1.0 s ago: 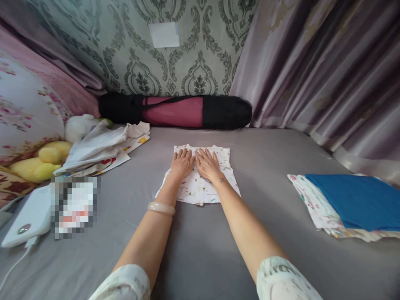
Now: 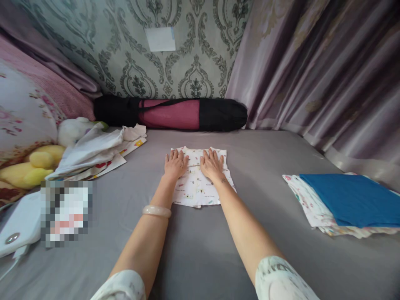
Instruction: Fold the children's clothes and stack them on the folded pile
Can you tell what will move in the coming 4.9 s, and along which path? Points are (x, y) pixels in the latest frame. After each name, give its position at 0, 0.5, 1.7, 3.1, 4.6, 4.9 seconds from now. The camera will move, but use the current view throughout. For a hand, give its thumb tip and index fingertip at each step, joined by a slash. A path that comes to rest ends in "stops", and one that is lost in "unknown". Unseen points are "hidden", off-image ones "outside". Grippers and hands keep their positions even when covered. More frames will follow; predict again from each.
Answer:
white patterned baby shirt: (197, 178) (197, 178) (198, 178) (199, 163) (199, 159) (198, 159)
left hand: (187, 157)/(181, 151) (183, 157)/(178, 152) (170, 191)/(163, 174) (175, 159)/(179, 156) (172, 151)/(171, 155) (172, 152)/(169, 154)
right hand: (202, 157)/(204, 151) (211, 155)/(215, 150) (229, 181)/(229, 175) (221, 158)/(218, 155) (226, 151)/(226, 154) (226, 152)/(228, 154)

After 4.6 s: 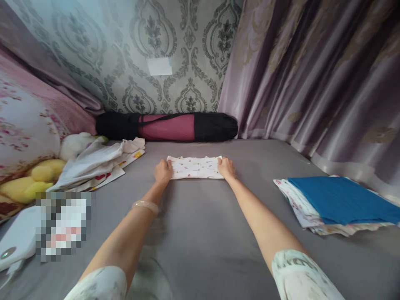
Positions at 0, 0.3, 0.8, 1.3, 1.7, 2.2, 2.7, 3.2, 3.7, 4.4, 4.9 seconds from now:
left hand: (169, 161)/(168, 165) (169, 162)/(166, 164) (183, 162)/(183, 158) (191, 168)/(191, 161) (191, 168)/(191, 161) (189, 169)/(186, 160) (184, 167)/(181, 159) (179, 166)/(175, 160) (179, 167)/(174, 160) (181, 167)/(178, 162) (175, 167)/(176, 161)
right hand: (220, 159)/(221, 162) (220, 160)/(223, 162) (204, 161)/(202, 157) (194, 168)/(191, 160) (194, 168)/(191, 161) (194, 168)/(194, 160) (200, 165)/(203, 158) (207, 164)/(212, 157) (209, 164)/(213, 158) (199, 165)/(200, 159) (187, 167)/(189, 159)

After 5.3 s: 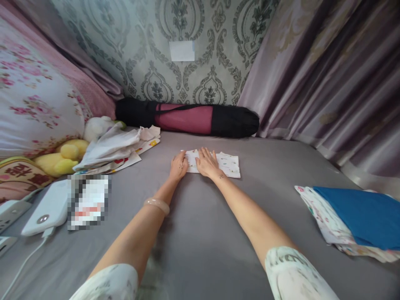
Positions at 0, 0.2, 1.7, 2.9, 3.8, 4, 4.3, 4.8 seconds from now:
left hand: (184, 159)/(187, 152) (178, 157)/(181, 149) (168, 150)/(176, 149) (183, 152)/(186, 151) (188, 158)/(189, 153) stops
right hand: (197, 158)/(199, 150) (193, 160)/(195, 153) (177, 160)/(179, 153) (198, 158)/(198, 150) (208, 160)/(209, 152) (208, 161)/(208, 155) (208, 161)/(208, 154) (222, 162)/(224, 155)

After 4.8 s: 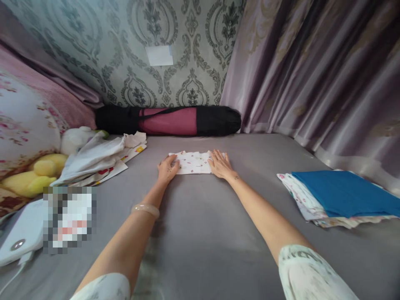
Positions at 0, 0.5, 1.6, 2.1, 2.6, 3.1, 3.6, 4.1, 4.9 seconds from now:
white patterned baby shirt: (196, 163) (196, 163) (196, 163) (197, 159) (200, 162) (200, 187) stops
right hand: (210, 160)/(211, 153) (211, 159)/(209, 155) (212, 158)/(213, 151) (219, 154)/(217, 150) (229, 158)/(224, 156) (236, 191)/(225, 191) (237, 196)/(222, 194) (201, 187)/(199, 175) (200, 187)/(196, 175)

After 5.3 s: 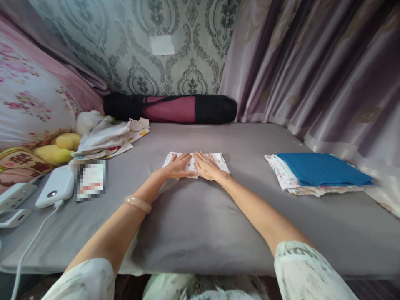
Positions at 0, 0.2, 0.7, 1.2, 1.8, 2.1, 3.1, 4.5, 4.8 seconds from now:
left hand: (196, 172)/(193, 156) (192, 163)/(191, 156) (191, 164)/(190, 156) (180, 163)/(180, 156) (174, 160)/(177, 156) (173, 160)/(177, 156) (170, 160)/(175, 155) (163, 157)/(167, 152) (162, 156)/(167, 151)
right hand: (195, 163)/(194, 154) (197, 161)/(197, 152) (198, 162)/(199, 155) (210, 162)/(212, 153) (210, 161)/(213, 153) (210, 162)/(213, 155) (194, 162)/(196, 153) (172, 161)/(176, 153) (168, 161)/(172, 153)

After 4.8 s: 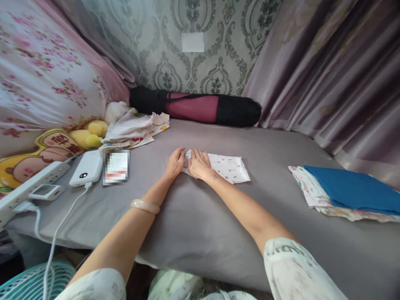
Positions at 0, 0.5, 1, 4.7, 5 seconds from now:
white patterned baby shirt: (215, 167) (216, 167) (213, 166) (369, 186) (344, 187)
left hand: (183, 153)/(187, 149) (187, 153)/(190, 150) (199, 166)/(200, 157) (345, 175)/(335, 177) unknown
right hand: (188, 159)/(192, 151) (194, 156)/(196, 148) (213, 166)/(213, 157) outside outside

